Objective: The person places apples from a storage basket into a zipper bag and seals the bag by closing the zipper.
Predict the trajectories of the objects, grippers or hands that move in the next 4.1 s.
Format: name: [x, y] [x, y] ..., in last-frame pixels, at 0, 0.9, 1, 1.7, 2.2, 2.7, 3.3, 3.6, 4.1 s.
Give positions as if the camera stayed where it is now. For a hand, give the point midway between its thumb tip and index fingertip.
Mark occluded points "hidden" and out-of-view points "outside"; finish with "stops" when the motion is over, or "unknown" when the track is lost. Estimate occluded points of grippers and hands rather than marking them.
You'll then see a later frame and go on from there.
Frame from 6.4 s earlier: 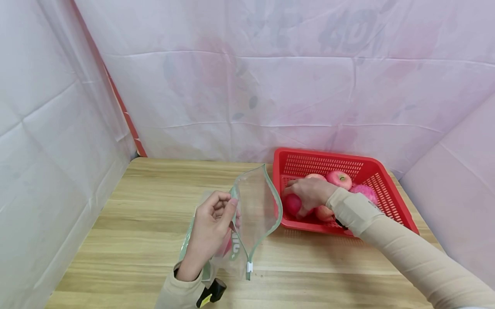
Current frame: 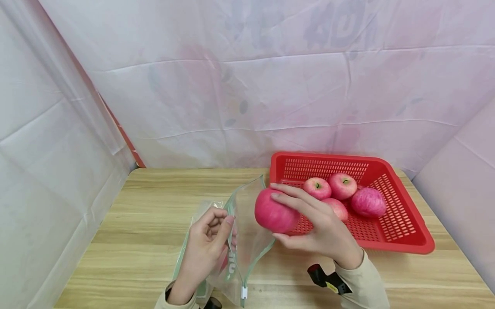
deep red apple: [276, 210] [263, 216] [263, 216] [263, 215] [257, 223] [227, 236] stops
left hand: [240, 224] [242, 225] [242, 226] [244, 227] [243, 226] [239, 223] [224, 217] stops
right hand: [282, 218] [267, 223] [266, 223] [265, 223] [265, 225] [271, 219] [279, 210] [283, 209] [299, 207]

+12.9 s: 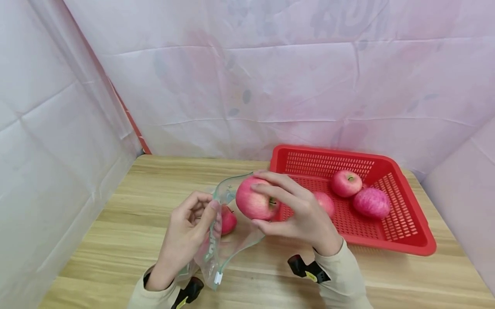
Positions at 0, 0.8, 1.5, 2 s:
clear zipper bag with green trim: [226, 233] [227, 231] [226, 232] [238, 232]
pink apple with green stem: [258, 199] [255, 197] [248, 203] [238, 233]
right hand: [259, 204] [256, 204] [246, 210] [253, 202]

